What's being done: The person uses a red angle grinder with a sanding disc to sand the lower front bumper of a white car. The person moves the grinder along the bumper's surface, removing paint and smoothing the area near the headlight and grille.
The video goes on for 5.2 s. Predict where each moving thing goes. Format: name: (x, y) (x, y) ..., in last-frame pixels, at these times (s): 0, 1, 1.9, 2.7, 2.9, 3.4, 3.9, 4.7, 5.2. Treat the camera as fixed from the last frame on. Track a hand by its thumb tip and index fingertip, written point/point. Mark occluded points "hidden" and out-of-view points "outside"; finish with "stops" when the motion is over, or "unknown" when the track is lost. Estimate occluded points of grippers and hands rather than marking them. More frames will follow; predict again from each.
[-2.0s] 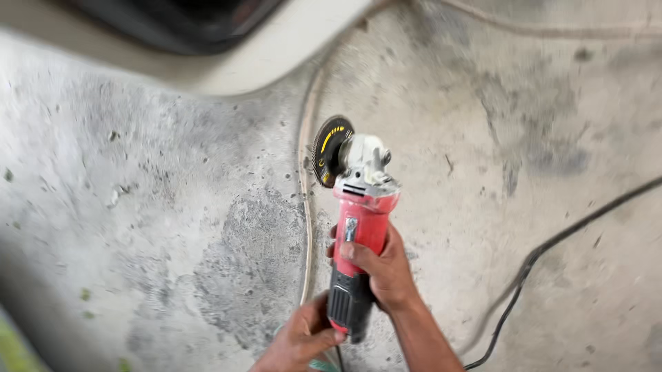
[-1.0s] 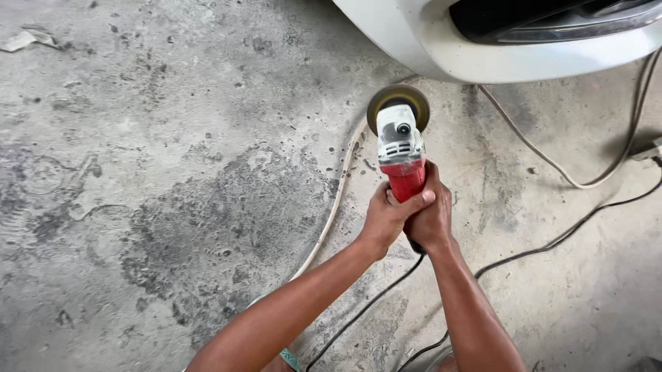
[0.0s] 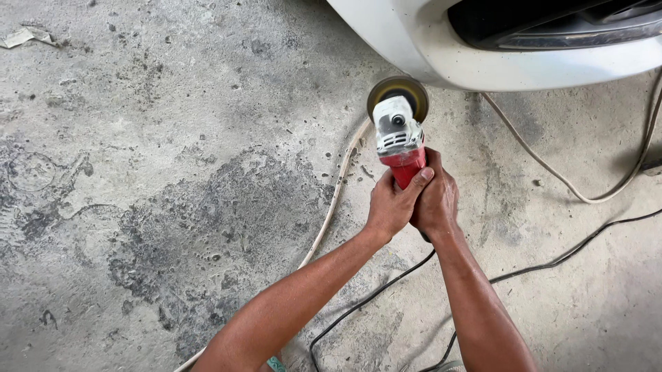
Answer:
red angle grinder: (403, 158) (370, 143) (366, 141) (331, 123) (333, 123) (343, 128) (367, 151) (353, 140) (349, 140)
left hand: (433, 166)/(417, 175) (344, 160)/(306, 172) (334, 159)/(303, 160) (301, 149)/(272, 143) (303, 149)/(274, 143) (313, 152)/(285, 147) (331, 167)/(309, 176) (322, 159)/(306, 170) (322, 159)/(304, 169)
right hand: (400, 176)/(418, 154) (357, 135)/(356, 134) (354, 136)/(347, 130) (313, 125)/(315, 114) (313, 125)/(316, 114) (328, 129)/(329, 119) (337, 145)/(349, 140) (325, 138)/(339, 133) (320, 137)/(333, 133)

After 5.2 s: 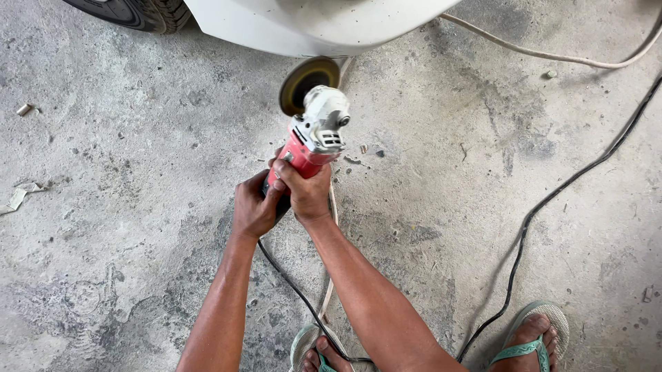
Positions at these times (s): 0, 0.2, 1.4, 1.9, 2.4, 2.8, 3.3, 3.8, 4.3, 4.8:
red angle grinder: (306, 148) (295, 149) (291, 150) (288, 151) (338, 132) (303, 138) (297, 140) (330, 139) (324, 142) (314, 140)
left hand: (286, 181)/(279, 195) (278, 182)/(272, 196) (278, 183)/(270, 195) (274, 185)/(265, 203) (321, 166)/(280, 187) (290, 174)/(247, 197) (284, 180)/(239, 201) (318, 177)/(273, 202) (300, 183)/(268, 202) (286, 181)/(260, 195)
right hand: (276, 161)/(288, 148) (268, 162)/(282, 147) (257, 167)/(271, 148) (259, 167)/(270, 151) (325, 134)/(306, 133) (282, 143)/(264, 143) (278, 147)/(257, 146) (316, 144)/(296, 144) (304, 146)/(294, 146) (287, 148)/(287, 147)

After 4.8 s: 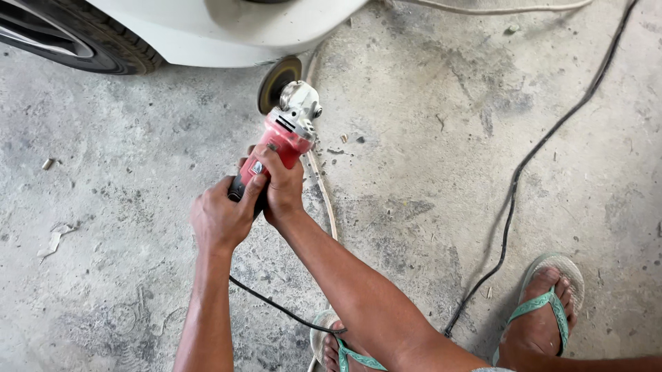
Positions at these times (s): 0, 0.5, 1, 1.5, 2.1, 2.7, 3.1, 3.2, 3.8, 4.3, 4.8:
red angle grinder: (281, 137) (277, 154) (250, 161) (298, 183) (458, 124) (601, 48) (570, 58) (554, 49) outside outside outside
left hand: (265, 178)/(247, 197) (263, 189)/(255, 203) (240, 192)/(247, 217) (297, 221)/(326, 240) (414, 156)/(421, 190) outside outside outside outside outside outside
right hand: (253, 147)/(256, 147) (242, 162)/(257, 157) (220, 172)/(235, 164) (269, 215)/(274, 189) (485, 122)/(459, 101) (604, 47)/(583, 51) (576, 55)/(546, 47) (565, 48)/(531, 50) outside outside outside

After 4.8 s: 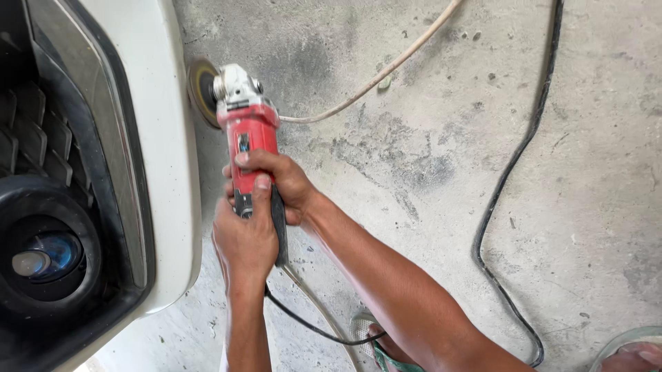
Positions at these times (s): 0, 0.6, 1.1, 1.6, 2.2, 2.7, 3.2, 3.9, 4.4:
red angle grinder: (250, 143) (347, 91) (293, 154) (253, 176) (252, 234) (247, 271) (260, 147) (260, 111) (254, 95)
white extension cable: (305, 120) (312, 114) (358, 81) stops
left hand: (266, 170)/(246, 195) (285, 158)/(291, 147) (252, 199)/(296, 174) (282, 211)/(258, 229) (271, 270)/(259, 280) (265, 301)/(257, 315) (273, 192)/(257, 198) (256, 153)/(259, 148) (253, 124)/(256, 133)
right hand: (235, 166)/(228, 172) (313, 117)/(322, 115) (266, 176)/(271, 170) (244, 200)/(243, 198) (246, 256)/(238, 263) (241, 289)/(234, 298) (240, 162)/(243, 166) (232, 136)/(245, 129) (230, 118)/(239, 115)

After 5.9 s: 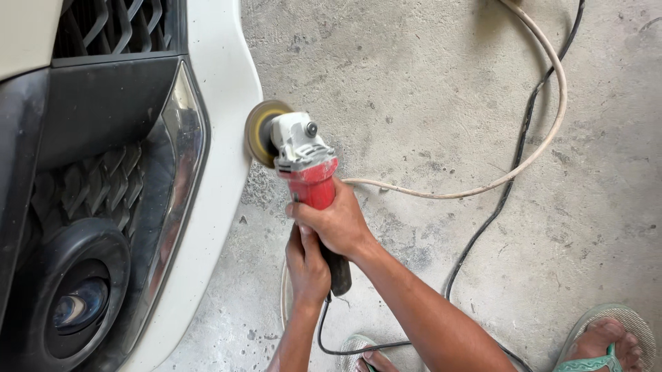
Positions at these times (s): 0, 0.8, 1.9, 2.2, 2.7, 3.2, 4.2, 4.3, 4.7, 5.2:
red angle grinder: (310, 184) (308, 182) (307, 175) (306, 172) (305, 164) (302, 171) (297, 178) (297, 176) (298, 169) (301, 163)
left hand: (299, 218)/(323, 211) (305, 224)/(314, 212) (312, 204)/(298, 214) (313, 200)/(292, 214) (315, 195)/(288, 208) (312, 201)/(288, 217) (305, 211)/(282, 220) (306, 207)/(281, 218) (309, 197)/(277, 211) (310, 190)/(278, 205)
right hand: (287, 213)/(299, 200) (291, 211)/(304, 212) (287, 189)/(291, 189) (286, 187)/(289, 186) (288, 180)/(286, 177) (293, 185)/(285, 187) (286, 194)/(275, 203) (287, 191)/(279, 196) (286, 183)/(282, 182) (290, 173)/(282, 177)

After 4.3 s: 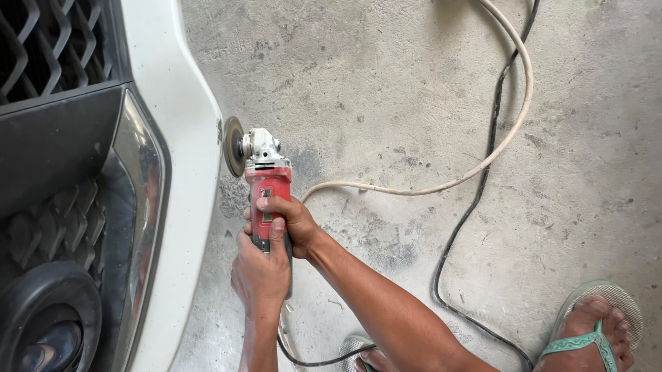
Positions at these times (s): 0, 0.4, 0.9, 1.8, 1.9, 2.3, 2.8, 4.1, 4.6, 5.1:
red angle grinder: (269, 188) (269, 181) (270, 174) (263, 220) (265, 210) (281, 230) (288, 201) (258, 206) (274, 203) (273, 249)
left hand: (279, 219)/(259, 232) (281, 209)/(253, 224) (281, 202)/(254, 218) (276, 255)/(251, 266) (274, 247)/(251, 259) (282, 270)/(283, 267) (302, 231)/(328, 221) (271, 232)/(321, 227) (281, 238)/(322, 232) (289, 288)/(309, 275)
right hand: (260, 205)/(253, 210) (257, 197)/(255, 196) (259, 187)/(253, 190) (256, 240)/(246, 242) (255, 231)/(247, 231) (264, 255)/(272, 250) (253, 248)/(274, 220) (235, 243)/(256, 220) (262, 237)/(278, 218) (261, 280)/(274, 268)

